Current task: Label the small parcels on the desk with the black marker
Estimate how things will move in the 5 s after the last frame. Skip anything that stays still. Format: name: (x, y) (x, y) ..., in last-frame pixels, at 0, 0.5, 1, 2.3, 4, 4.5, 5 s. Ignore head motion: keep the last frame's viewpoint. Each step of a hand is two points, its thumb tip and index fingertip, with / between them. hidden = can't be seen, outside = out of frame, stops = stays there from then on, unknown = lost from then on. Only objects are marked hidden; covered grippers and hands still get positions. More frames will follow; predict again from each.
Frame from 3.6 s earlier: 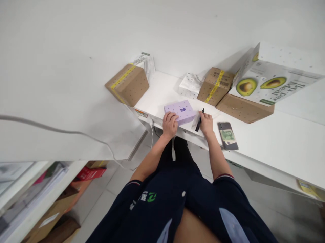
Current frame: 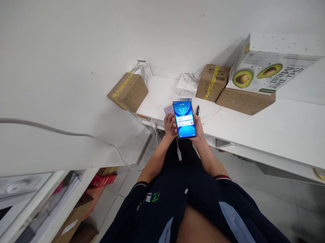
small purple box: (169, 110) (180, 112) (173, 107) (155, 78) stops
smartphone: (184, 119) (215, 117) (218, 118) (222, 124) stops
small white avocado-print box: (187, 84) (187, 84) (187, 84) (188, 80) (170, 113) (168, 114) (171, 120)
left hand: (179, 121)/(179, 118) (178, 124)/(170, 110) (172, 119)/(166, 107) (178, 84)/(177, 87) (164, 124)/(154, 119) (168, 128)/(151, 119) (159, 122)/(160, 119)
right hand: (191, 113)/(178, 114) (212, 121)/(215, 116) (213, 122)/(218, 118) (202, 117)/(200, 117) (202, 116)/(199, 116) (181, 108)/(179, 106) (185, 123)/(184, 116)

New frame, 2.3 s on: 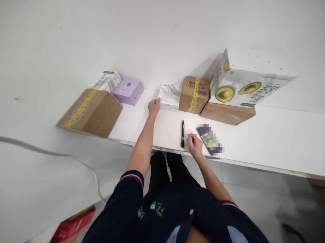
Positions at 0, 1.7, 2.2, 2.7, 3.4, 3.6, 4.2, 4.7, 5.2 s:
small white avocado-print box: (169, 97) (149, 162) (145, 162) (152, 164) (152, 161) (152, 160) (152, 161) (153, 157) (153, 173)
left hand: (159, 98)/(159, 101) (144, 159)/(132, 148) (151, 160)/(128, 150) (140, 153)/(141, 146) (148, 157)/(140, 149) (149, 157)/(141, 149) (148, 157)/(140, 149) (163, 158)/(152, 146) (162, 158)/(143, 147)
right hand: (189, 137)/(187, 136) (189, 138)/(187, 136) (165, 133)/(162, 128) (171, 150)/(170, 140) (171, 150)/(170, 141) (171, 150)/(169, 140) (172, 148)/(171, 140) (168, 153)/(166, 148) (159, 166)/(162, 145)

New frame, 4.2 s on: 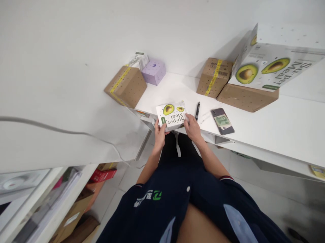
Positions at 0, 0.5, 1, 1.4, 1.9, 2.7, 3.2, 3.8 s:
black marker: (198, 111) (198, 111) (198, 111) (198, 111) (198, 111) (197, 113) (208, 106) (186, 102)
small white avocado-print box: (171, 115) (173, 107) (175, 107) (177, 107) (177, 114) (173, 110) (175, 106) (178, 102)
left hand: (165, 123)/(159, 117) (178, 119)/(170, 111) (177, 122)/(163, 112) (177, 125)/(169, 114) (168, 125)/(166, 122) (166, 122)/(160, 115) unknown
right hand: (185, 120)/(185, 114) (182, 123)/(180, 120) (175, 124)/(179, 110) (170, 121)/(179, 110) (187, 115)/(193, 111) (196, 114)/(195, 109) (202, 101)/(205, 102) (177, 102)/(178, 105)

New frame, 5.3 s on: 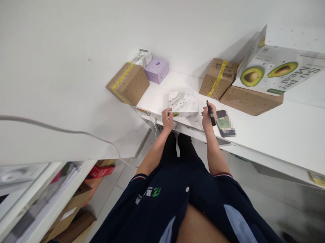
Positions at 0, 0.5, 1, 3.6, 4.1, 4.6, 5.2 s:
black marker: (211, 113) (197, 115) (200, 113) stops
smartphone: (225, 124) (225, 124) (222, 121) (178, 127) (178, 126) (187, 125) (230, 124)
right hand: (206, 108)/(205, 102) (202, 114)/(201, 105) (216, 127)/(226, 120) (185, 120)/(171, 122) (186, 119)/(170, 119) (195, 120)/(182, 119) (225, 128)/(234, 121)

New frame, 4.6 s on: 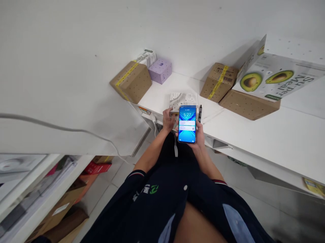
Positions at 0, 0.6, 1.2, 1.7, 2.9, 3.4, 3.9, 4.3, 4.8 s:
smartphone: (187, 124) (228, 127) (231, 132) stops
small white avocado-print box: (183, 101) (183, 104) (184, 104) (175, 109) (161, 60) stops
small brown cardboard box with yellow tape: (219, 82) (219, 82) (219, 82) (219, 82) (219, 82) (220, 80) (209, 79) (190, 87) (185, 93)
left hand: (174, 114)/(172, 109) (175, 114)/(173, 109) (175, 113)/(172, 109) (165, 117)/(163, 116) (157, 63)/(155, 66) (209, 84)/(210, 79) (214, 91)/(208, 80) (188, 105)/(179, 89) (184, 99)/(174, 79)
right hand: (196, 120)/(183, 118) (224, 130)/(233, 124) (205, 118)/(207, 114) (191, 111)/(190, 111) (208, 119)/(206, 122) stops

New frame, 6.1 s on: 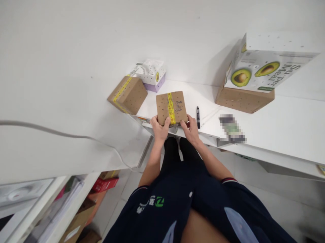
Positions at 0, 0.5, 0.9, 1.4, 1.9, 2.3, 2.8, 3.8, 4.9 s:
black marker: (198, 117) (198, 117) (198, 115) (201, 118) (203, 117) (206, 118) (206, 117) (212, 119) (199, 116)
small brown cardboard box with yellow tape: (171, 108) (175, 110) (176, 110) (176, 109) (176, 109) (178, 108) (175, 107) (176, 113) (176, 113)
left hand: (169, 118)/(160, 117) (171, 115)/(163, 114) (173, 114)/(165, 105) (175, 113)/(168, 106) (174, 113)/(166, 104) (182, 116)/(174, 110) (185, 118)/(175, 110) (161, 114)/(162, 114) (166, 115)/(161, 108)
right hand: (182, 121)/(185, 114) (185, 119)/(186, 115) (196, 119)/(200, 113) (200, 120)/(198, 116) (203, 121)/(200, 118) (206, 120)/(204, 116) (206, 120)/(204, 117) (208, 117)/(212, 117) (195, 115)/(195, 109)

